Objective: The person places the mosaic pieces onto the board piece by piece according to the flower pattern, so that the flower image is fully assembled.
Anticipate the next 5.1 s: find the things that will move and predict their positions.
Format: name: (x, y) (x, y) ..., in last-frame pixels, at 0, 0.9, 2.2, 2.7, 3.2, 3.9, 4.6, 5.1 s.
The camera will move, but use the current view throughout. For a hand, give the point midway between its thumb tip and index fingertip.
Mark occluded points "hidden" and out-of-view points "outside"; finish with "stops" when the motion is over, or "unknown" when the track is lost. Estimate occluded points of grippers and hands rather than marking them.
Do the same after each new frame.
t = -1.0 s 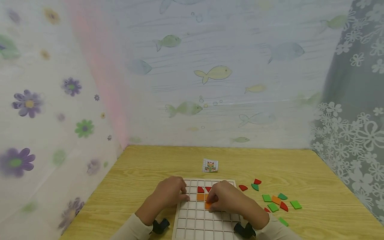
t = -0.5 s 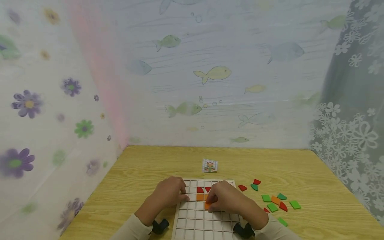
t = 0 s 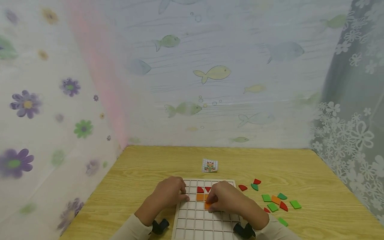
teal quarter-circle tile: (255, 187) (255, 187) hidden (254, 187) (254, 186) (254, 186) (243, 184) (233, 187)
right hand: (204, 208) (208, 204) (245, 186) (254, 187) (253, 188) (254, 187) (242, 185) (231, 186)

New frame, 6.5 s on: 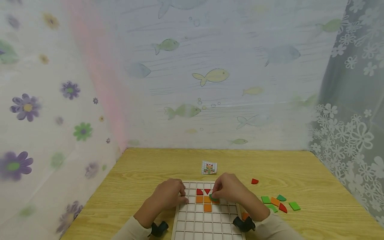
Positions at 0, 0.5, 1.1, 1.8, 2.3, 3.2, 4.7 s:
teal quarter-circle tile: (212, 197) (207, 200) (202, 204) (199, 207) stops
right hand: (210, 196) (204, 200) (200, 203) (197, 206) (198, 206) (199, 204) (246, 197)

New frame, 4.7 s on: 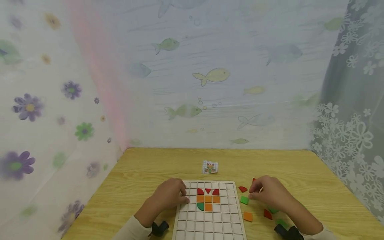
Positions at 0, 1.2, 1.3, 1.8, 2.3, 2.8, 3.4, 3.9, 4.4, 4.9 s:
teal quarter-circle tile: hidden (281, 197) (281, 197) (281, 197) (280, 195) (271, 194) (257, 194) (246, 195) (233, 198) (224, 201)
right hand: (246, 196) (278, 196) (278, 196) (280, 197) (278, 194) (270, 192) (256, 193) (244, 194) (230, 196) (222, 199)

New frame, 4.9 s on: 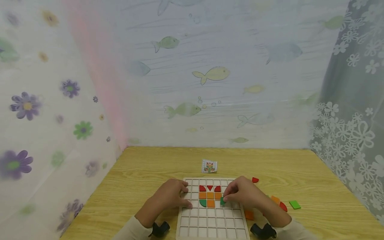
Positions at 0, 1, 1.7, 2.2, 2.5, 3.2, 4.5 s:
right hand: (221, 199) (216, 203) (216, 203) (217, 203) (217, 203) (218, 202) (255, 192)

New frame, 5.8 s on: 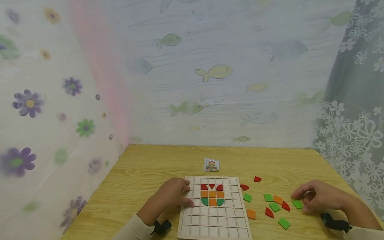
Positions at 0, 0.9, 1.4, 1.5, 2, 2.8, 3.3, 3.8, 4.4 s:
light green square tile: (298, 204) (299, 205) (292, 201) (289, 200) (272, 196) (251, 203) (239, 206) (232, 210) (230, 212)
right hand: (295, 201) (297, 204) (291, 199) (287, 197) (270, 193) (248, 201) (235, 203) (228, 207) (225, 207)

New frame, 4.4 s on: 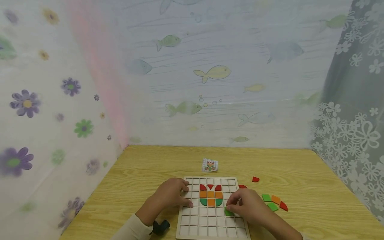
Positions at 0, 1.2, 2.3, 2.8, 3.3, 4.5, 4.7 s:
red quarter-circle tile: (267, 212) (267, 212) (267, 212) (267, 212) (262, 207) (252, 198) (248, 198)
right hand: (223, 207) (225, 210) (243, 190) (254, 201) (258, 203) (248, 200) (244, 198)

